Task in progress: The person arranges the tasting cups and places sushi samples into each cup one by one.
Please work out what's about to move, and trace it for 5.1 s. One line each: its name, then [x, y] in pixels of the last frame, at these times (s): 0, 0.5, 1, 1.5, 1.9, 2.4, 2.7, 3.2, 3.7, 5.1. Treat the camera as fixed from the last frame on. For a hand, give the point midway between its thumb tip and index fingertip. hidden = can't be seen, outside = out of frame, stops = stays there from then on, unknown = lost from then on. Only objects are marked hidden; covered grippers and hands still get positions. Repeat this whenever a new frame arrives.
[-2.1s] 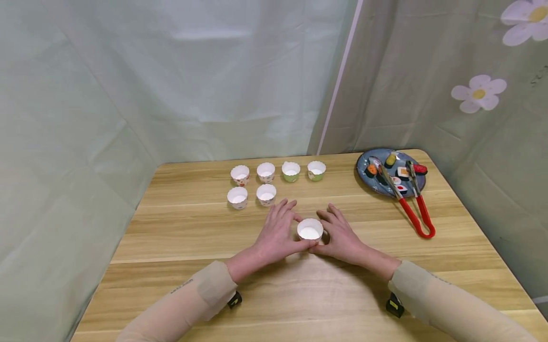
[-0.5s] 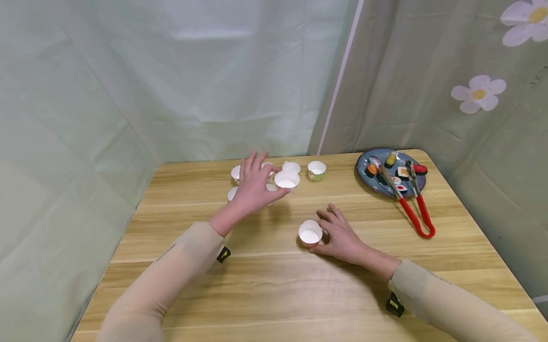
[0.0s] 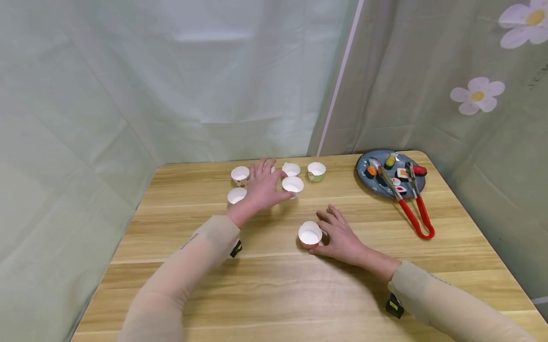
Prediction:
orange paper cup: [310, 235] [310, 234] [310, 234] [310, 234] [309, 234] [309, 234] [310, 235] [310, 235] [316, 223] [321, 190]
left hand: [281, 186] [285, 188] [286, 190] [285, 192] [283, 185] [270, 173] [264, 176] [256, 197] [260, 221] [263, 259]

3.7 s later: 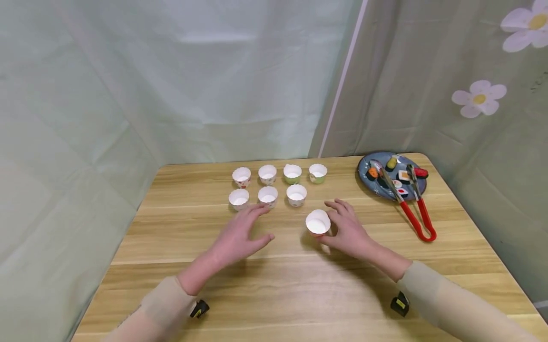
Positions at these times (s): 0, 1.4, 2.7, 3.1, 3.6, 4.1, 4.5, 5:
orange paper cup: [318, 224] [323, 192] stops
left hand: [262, 222] [265, 261] [264, 260] [262, 251] [240, 207] [215, 176] [211, 170] [226, 173]
right hand: [309, 230] [316, 197] [318, 201] [325, 200] [362, 189] [414, 178] [414, 201] [407, 214]

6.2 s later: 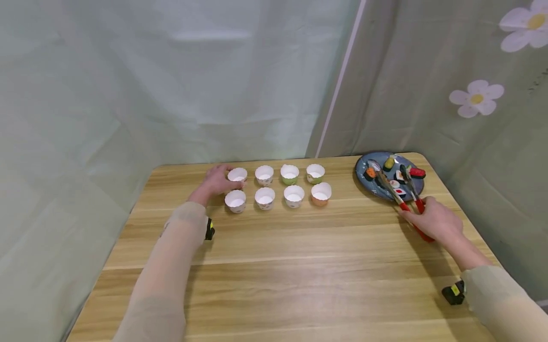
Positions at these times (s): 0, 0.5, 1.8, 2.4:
red-handled metal tongs: [411, 203] [421, 187] [415, 170] [408, 168]
right hand: [404, 213] [416, 190] [412, 176] [407, 175]

